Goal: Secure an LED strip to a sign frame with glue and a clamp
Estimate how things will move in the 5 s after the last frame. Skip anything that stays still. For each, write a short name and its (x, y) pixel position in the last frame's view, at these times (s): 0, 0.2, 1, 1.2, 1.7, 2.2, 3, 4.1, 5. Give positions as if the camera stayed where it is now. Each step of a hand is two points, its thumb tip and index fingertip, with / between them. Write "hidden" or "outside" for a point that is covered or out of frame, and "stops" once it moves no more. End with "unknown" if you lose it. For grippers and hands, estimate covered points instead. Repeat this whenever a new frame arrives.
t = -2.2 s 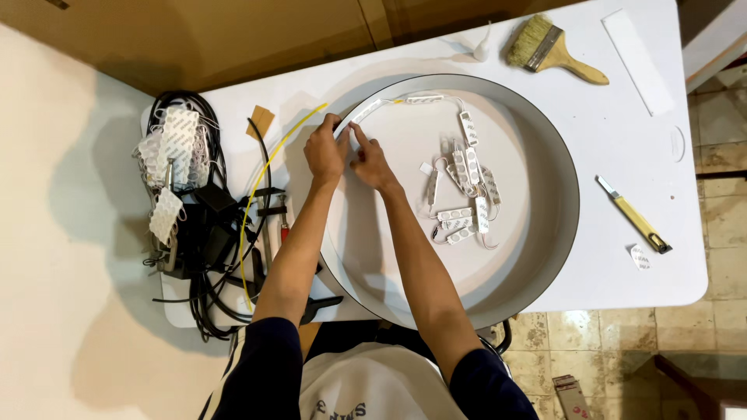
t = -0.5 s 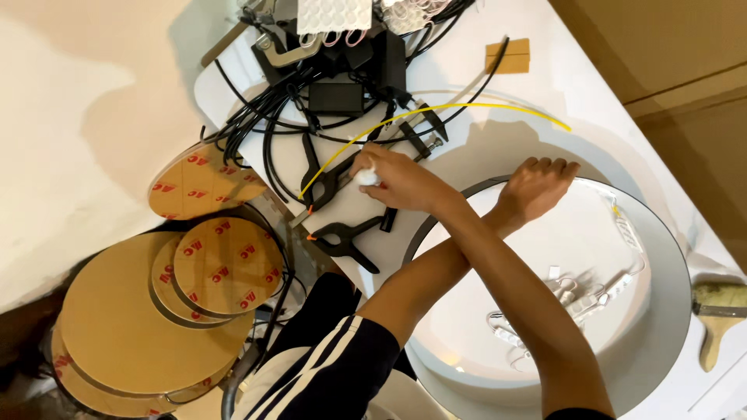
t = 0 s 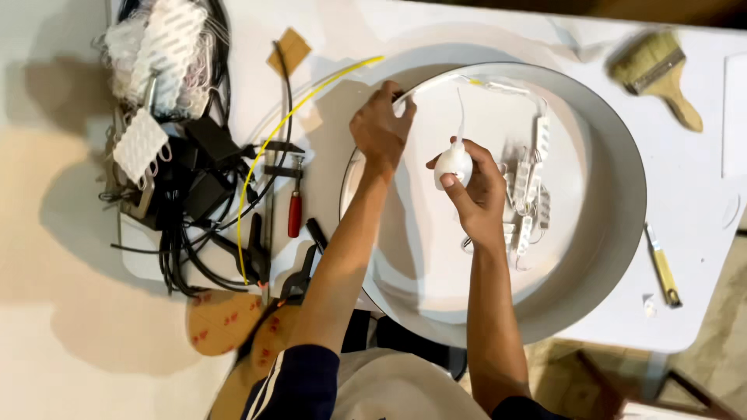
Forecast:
white LED module strip: (525, 181) (537, 179) (545, 190) stops
white glue bottle with long nozzle: (453, 166) (483, 162) (475, 161) (467, 162) (465, 159) (463, 158) (464, 157) (466, 156) (479, 162)
left hand: (409, 97)/(399, 98) (410, 99)/(398, 96) (421, 105)/(413, 98) (418, 105)/(412, 97) (418, 106)/(412, 98) (418, 106)/(411, 99) (418, 105)/(411, 96) (419, 105)/(411, 98) (419, 112)/(407, 99)
right hand: (443, 176)/(454, 145) (472, 164)/(491, 145) (467, 164)/(481, 144) (458, 166)/(469, 147) (457, 165)/(467, 147) (456, 162)/(467, 146) (457, 163)/(467, 145) (460, 162)/(469, 143) (474, 165)/(483, 148)

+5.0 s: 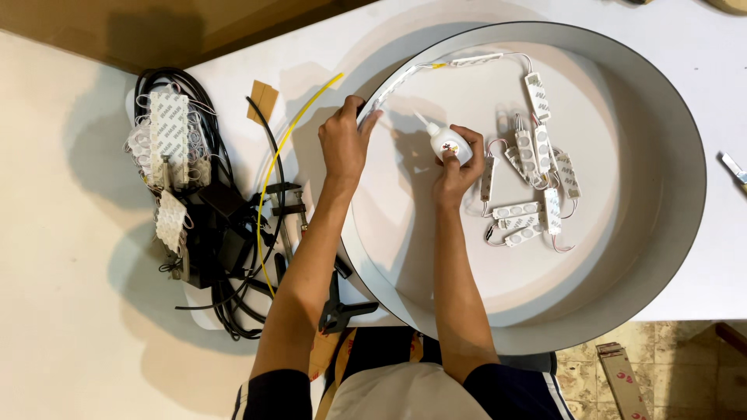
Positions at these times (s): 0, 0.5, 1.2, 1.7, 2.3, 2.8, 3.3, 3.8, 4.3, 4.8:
white glue bottle with long nozzle: (449, 146) (450, 146) (439, 139) (394, 118) (390, 114) (390, 114) (389, 125) (388, 123) (395, 121) (385, 126)
left hand: (379, 115)/(361, 106) (374, 112)/(362, 107) (373, 112)/(364, 107) (374, 114)/(364, 110) (369, 119)/(364, 105) (385, 146)/(364, 103) (363, 142)/(366, 99) stops
right hand: (447, 151)/(454, 129) (447, 152)/(452, 130) (427, 142)/(451, 128) (385, 120)/(405, 114) (386, 120)/(403, 112) (384, 121)/(403, 114) (384, 132)/(401, 124) (383, 130)/(399, 126) (385, 129)/(405, 126) (376, 135)/(393, 132)

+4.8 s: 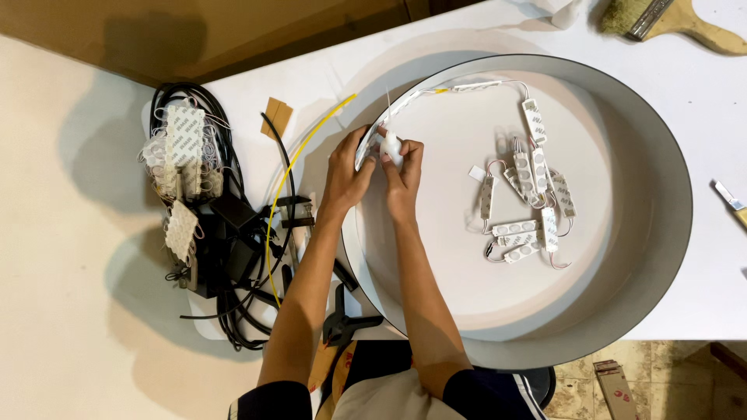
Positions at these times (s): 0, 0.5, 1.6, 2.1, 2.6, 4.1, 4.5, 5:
white glue bottle with long nozzle: (391, 147) (397, 143) (444, 164) (438, 153) (438, 152) (441, 151) stops
left hand: (372, 161)/(375, 125) (373, 146)/(368, 138) (376, 134)/(370, 138) stops
right hand: (382, 155)/(398, 153) (393, 152)/(408, 148) (441, 172)/(436, 150) (435, 161)/(430, 137) (435, 161)/(431, 137) (440, 159)/(433, 137) (448, 157)/(441, 135) (445, 161)/(440, 139)

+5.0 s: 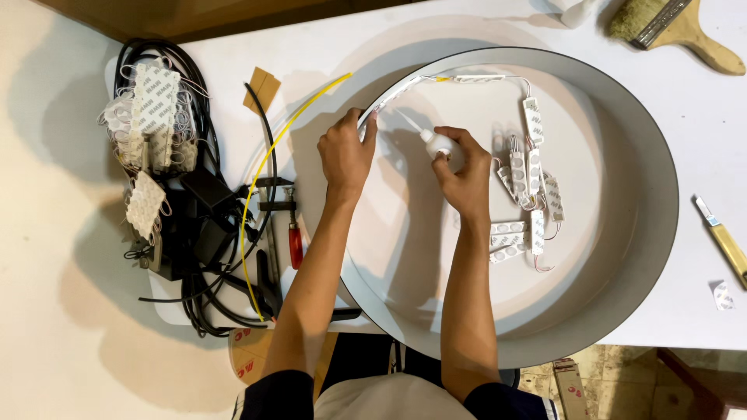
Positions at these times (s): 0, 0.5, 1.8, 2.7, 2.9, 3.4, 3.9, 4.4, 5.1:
white glue bottle with long nozzle: (441, 147) (438, 150) (435, 143) (440, 139) (441, 140) (440, 142) (444, 142) (466, 136) (451, 123)
left hand: (371, 118)/(362, 120) (369, 118)/(362, 120) (370, 119)/(362, 125) (375, 122)/(363, 122) (370, 119)/(362, 122) (370, 120)/(362, 122) (372, 120)/(362, 124) (401, 102)/(389, 83) (388, 105)/(384, 99)
right hand: (440, 156)/(436, 132) (434, 160)/(431, 139) (432, 151)/(425, 129) (438, 147)/(430, 122) (439, 148)/(431, 124) (438, 150)/(431, 127) (441, 152)/(433, 128) (463, 145)/(458, 120) (446, 126)/(438, 101)

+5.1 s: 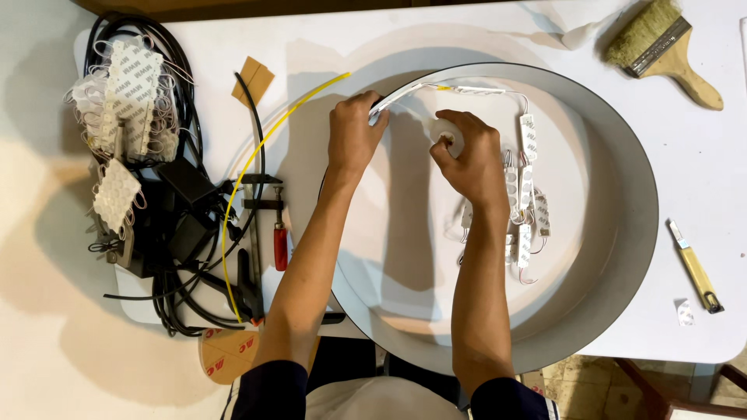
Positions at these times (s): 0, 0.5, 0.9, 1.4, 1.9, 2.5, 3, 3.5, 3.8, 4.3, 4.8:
white glue bottle with long nozzle: (449, 138) (446, 133) (451, 133) (456, 139) (455, 140) (457, 134) (462, 133) (454, 140) (451, 141) (461, 135) (464, 137)
right hand: (445, 140)/(438, 115) (446, 139)/(440, 111) (450, 137)/(443, 111) (453, 144)/(447, 114) (448, 143)/(445, 114) (454, 139)/(450, 111) (461, 136)/(456, 110) (450, 145)/(445, 117) (446, 146)/(441, 118) (460, 139)/(457, 113) (463, 142)/(460, 113)

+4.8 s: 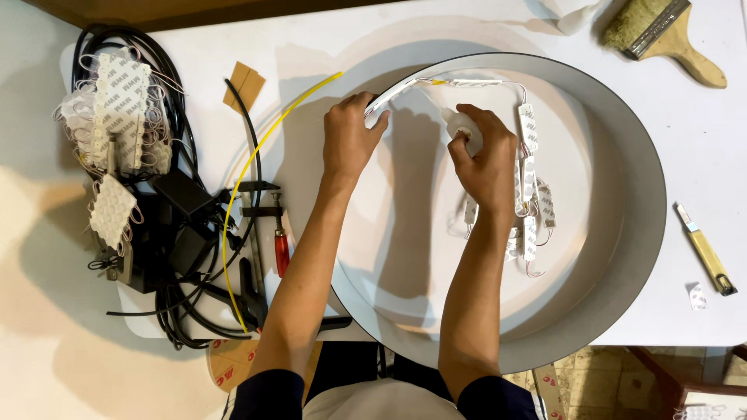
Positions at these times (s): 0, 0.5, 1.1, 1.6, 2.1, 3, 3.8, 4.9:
round gray sign frame: (493, 215) (493, 215) (478, 216) (455, 203) (466, 199) (474, 219) (452, 183) (465, 172)
white LED module strip: (525, 178) (530, 213) stops
white glue bottle with long nozzle: (463, 131) (501, 147) (653, 240) (715, 154) (694, 153) stops
left hand: (385, 116)/(376, 104) (399, 131)/(381, 85) (336, 232)/(323, 210) (331, 244)/(324, 234) (327, 263)/(315, 242) (343, 352)/(328, 330) (319, 272)/(321, 259) (451, 289)/(443, 256)
right hand: (463, 136)/(458, 107) (497, 161)/(497, 132) (641, 249)/(667, 224) (706, 163)/(744, 144) (606, 350)/(618, 322) (570, 370)/(633, 326) (551, 311)/(605, 280) (454, 280)/(475, 234)

